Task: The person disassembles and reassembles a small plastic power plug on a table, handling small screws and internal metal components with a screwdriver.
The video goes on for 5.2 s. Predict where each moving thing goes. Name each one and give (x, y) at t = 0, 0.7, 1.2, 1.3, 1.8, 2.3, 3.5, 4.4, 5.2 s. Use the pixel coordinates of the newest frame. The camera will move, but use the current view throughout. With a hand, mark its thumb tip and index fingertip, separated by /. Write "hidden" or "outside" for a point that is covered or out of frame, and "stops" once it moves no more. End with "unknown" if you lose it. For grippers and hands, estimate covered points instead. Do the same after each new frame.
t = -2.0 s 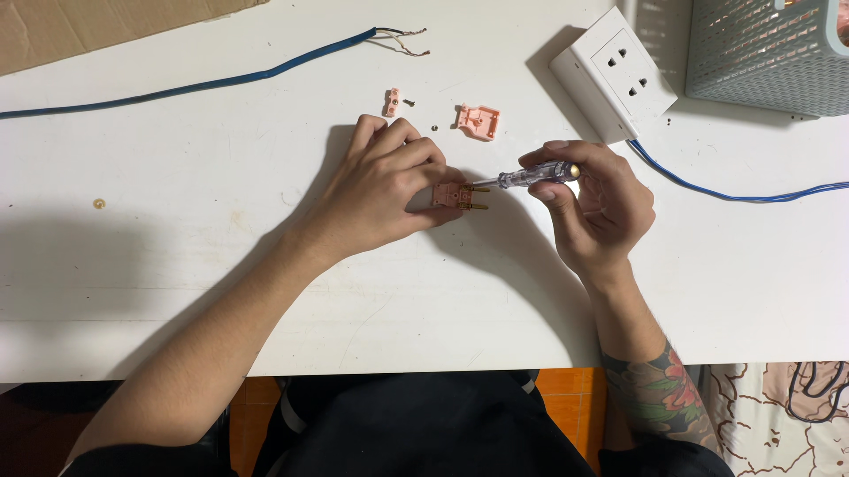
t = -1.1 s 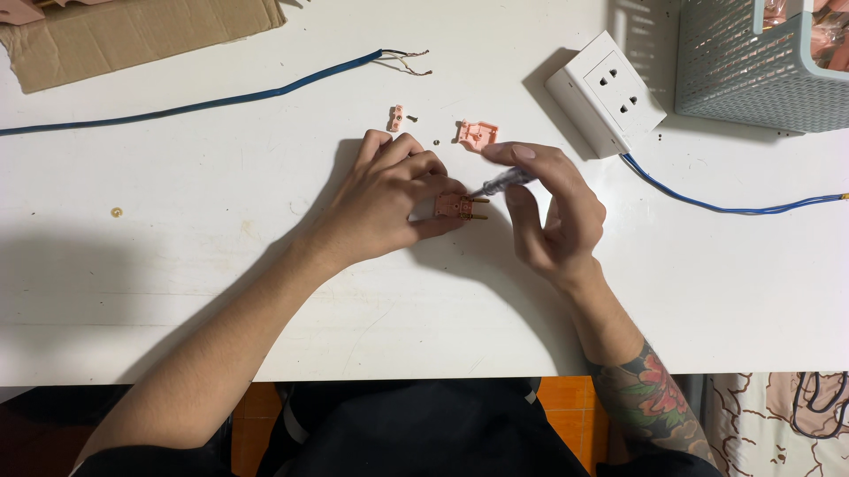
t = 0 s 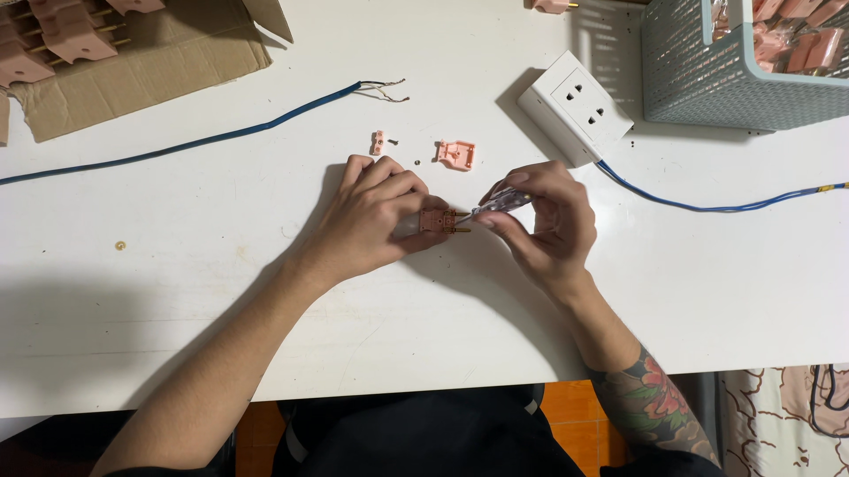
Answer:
clear-handled screwdriver: (494, 204) (478, 219) (475, 217) (472, 217) (551, 162) (544, 162) (495, 196) (482, 211) (490, 211)
small pink cord clamp: (378, 142) (378, 142) (378, 142) (378, 142) (381, 141) (428, 192) hidden hidden hidden
left hand: (446, 236)/(437, 211) (444, 238)/(439, 209) (448, 239)/(440, 210) (447, 238)/(437, 209) (386, 166)/(381, 130) (428, 202)/(420, 175) (450, 235)/(438, 218) (444, 236)/(433, 222) (450, 235)/(425, 231)
right hand: (489, 214)/(518, 183) (470, 231)/(496, 195) (489, 233)/(471, 199) (475, 226)/(471, 194) (578, 143)/(602, 121) (571, 143)/(594, 116) (497, 194)/(508, 169) (478, 216)/(481, 191) (468, 218)/(483, 182)

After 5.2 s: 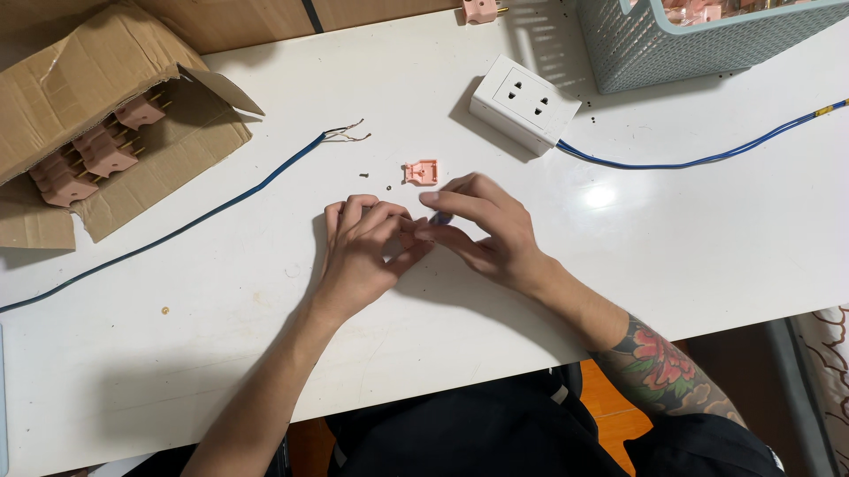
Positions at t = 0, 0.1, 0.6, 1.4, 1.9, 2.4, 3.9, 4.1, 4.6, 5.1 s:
clear-handled screwdriver: (439, 220) (433, 225) (441, 219) (444, 226) (448, 220) (459, 220) (452, 145) (445, 149) stops
left hand: (429, 245)/(407, 246) (428, 247)/(408, 247) (430, 247)/(407, 251) (429, 249)/(412, 247) (430, 248)/(417, 240) (431, 246)/(420, 238) (397, 222)/(394, 199) (424, 248)/(411, 210) (423, 244)/(421, 222) (425, 246)/(422, 223)
right hand: (426, 229)/(422, 198) (424, 233)/(419, 209) (426, 226)/(414, 202) (431, 233)/(423, 214) (439, 221)/(424, 201) (448, 213)/(433, 197) (474, 163)/(462, 146) (435, 190)/(430, 158) (443, 170)/(434, 157) (437, 177)/(434, 167)

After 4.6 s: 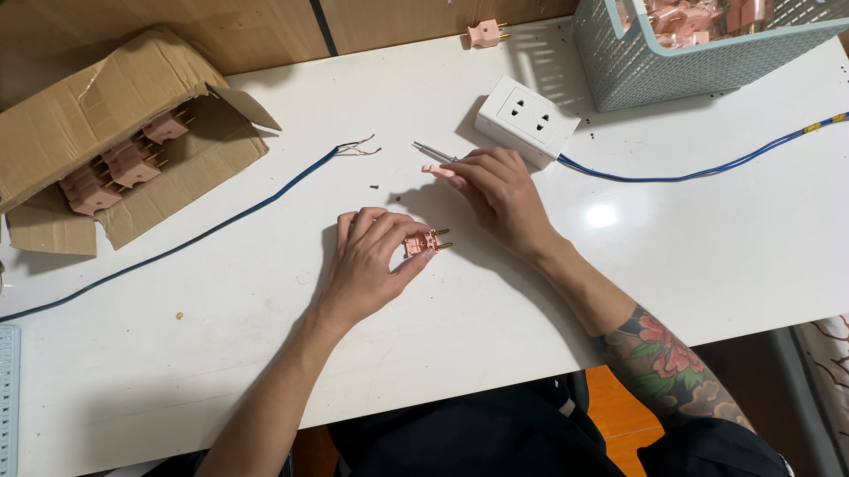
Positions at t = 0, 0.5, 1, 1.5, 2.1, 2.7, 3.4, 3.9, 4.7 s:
clear-handled screwdriver: (451, 159) (451, 159) (460, 164) (500, 151) (457, 221) (452, 224) (430, 228) (436, 227) (439, 227)
pink plug cover: (439, 172) (433, 181) (427, 191) stops
left hand: (431, 252)/(428, 231) (433, 253)/(430, 232) (433, 250)/(429, 231) (438, 250)/(416, 245) (441, 253)/(428, 232) (442, 254)/(423, 240) stops
right hand: (450, 181)/(441, 169) (444, 188)/(441, 178) (488, 182)/(487, 167) (545, 152)/(535, 132) (468, 225)/(458, 203) (461, 235)/(444, 193) (440, 244)/(421, 219) (444, 235)/(435, 216) (452, 224)/(440, 207)

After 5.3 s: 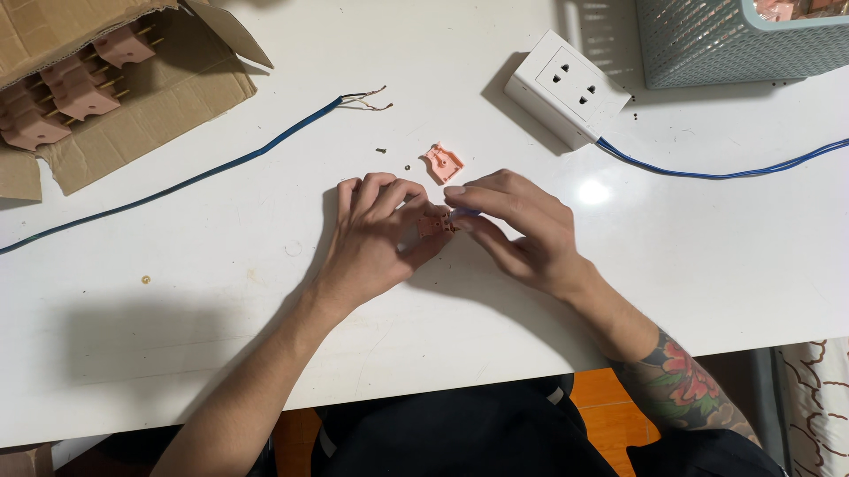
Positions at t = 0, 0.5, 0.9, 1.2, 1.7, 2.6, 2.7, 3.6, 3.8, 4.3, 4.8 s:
clear-handled screwdriver: (462, 215) (466, 218) (446, 231) (451, 213) (467, 210) (486, 127) stops
pink plug body with brass prongs: (434, 225) (434, 223) (430, 227) (433, 223) (435, 225) (432, 219) (431, 218) (423, 203) (426, 212) (421, 211) (415, 214)
pink plug cover: (443, 163) (443, 163) (443, 163) (443, 163) (443, 163) (443, 163) (442, 162) (422, 198) (425, 208) (421, 206) (414, 209)
left hand: (452, 233)/(427, 224) (449, 238)/(429, 222) (445, 243)/(424, 226) (446, 238)/(425, 227) (448, 238)/(425, 226) (446, 235)/(435, 192) (444, 232)/(429, 176) (413, 215)/(419, 174) (417, 235)/(411, 170) (412, 222)/(417, 189) (407, 218)/(403, 204)
right hand: (461, 220)/(449, 194) (453, 226)/(451, 196) (444, 243)/(429, 218) (451, 214)/(441, 199) (451, 208)/(458, 198) (479, 154)/(482, 138) (451, 169)/(459, 141) (435, 212)/(425, 200) (444, 225)/(433, 204) (433, 234)/(422, 212) (429, 224)/(417, 199)

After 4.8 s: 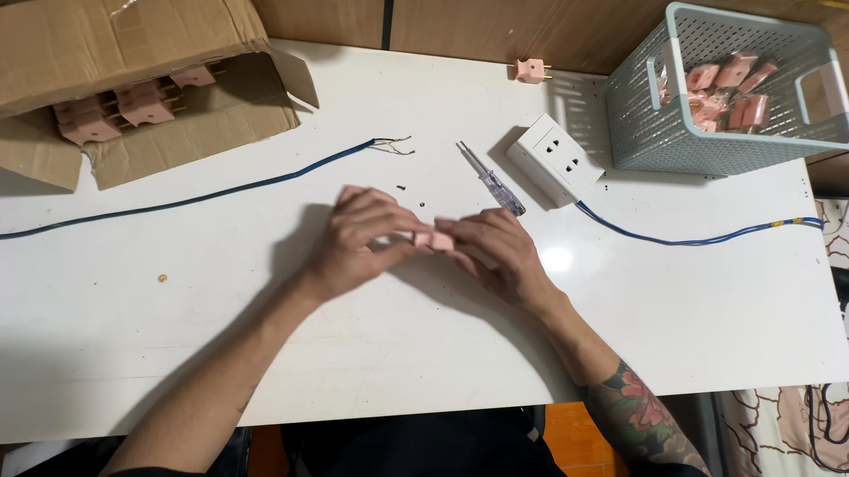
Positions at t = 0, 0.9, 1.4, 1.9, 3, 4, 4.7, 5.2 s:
clear-handled screwdriver: (490, 179) (490, 179) (490, 179) (490, 179) (490, 179) (485, 181) (451, 219) (449, 222)
pink plug body with brass prongs: (432, 242) (399, 207) (417, 210) (378, 171) (401, 184) (373, 169) (390, 178) (397, 179)
pink plug cover: (432, 238) (398, 205) (417, 207) (376, 169) (398, 182) (371, 171) (389, 179) (397, 181)
left hand: (425, 246)/(424, 233) (384, 208)/(391, 215) (400, 218)/(409, 218) (369, 184)/(370, 169) (400, 198)/(397, 188) (358, 175)/(369, 176) (377, 185)/(385, 184) (387, 188)/(392, 183)
right hand: (443, 252)/(437, 229) (430, 212)/(428, 209) (418, 214)/(428, 184) (405, 199)/(406, 187) (408, 198)/(413, 191) (495, 199)/(505, 195) (465, 233)/(463, 221) (461, 236)/(458, 219)

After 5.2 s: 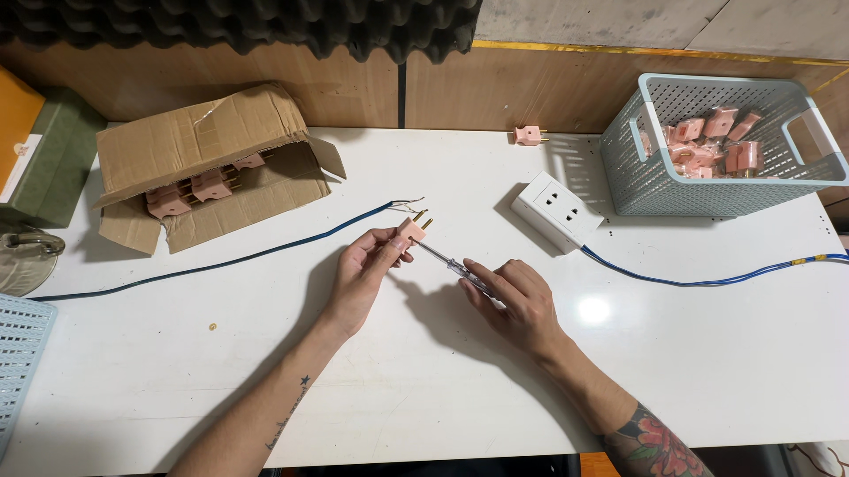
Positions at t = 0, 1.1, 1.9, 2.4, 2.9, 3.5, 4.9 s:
clear-handled screwdriver: (458, 268) (456, 270) (461, 266) (461, 271) (465, 279) (471, 282) (464, 277)
pink plug body with brass prongs: (411, 232) (414, 234) (414, 235) (415, 249) (431, 274) (435, 279) (430, 269)
pink plug cover: (411, 233) (414, 235) (415, 237) (417, 250) (430, 274) (434, 279) (429, 269)
left hand: (402, 240)/(408, 235) (408, 247)/(408, 241) (410, 254)/(407, 250) (414, 273)/(404, 259) (417, 282)/(420, 281) (415, 287)/(421, 289) (413, 280)/(416, 284)

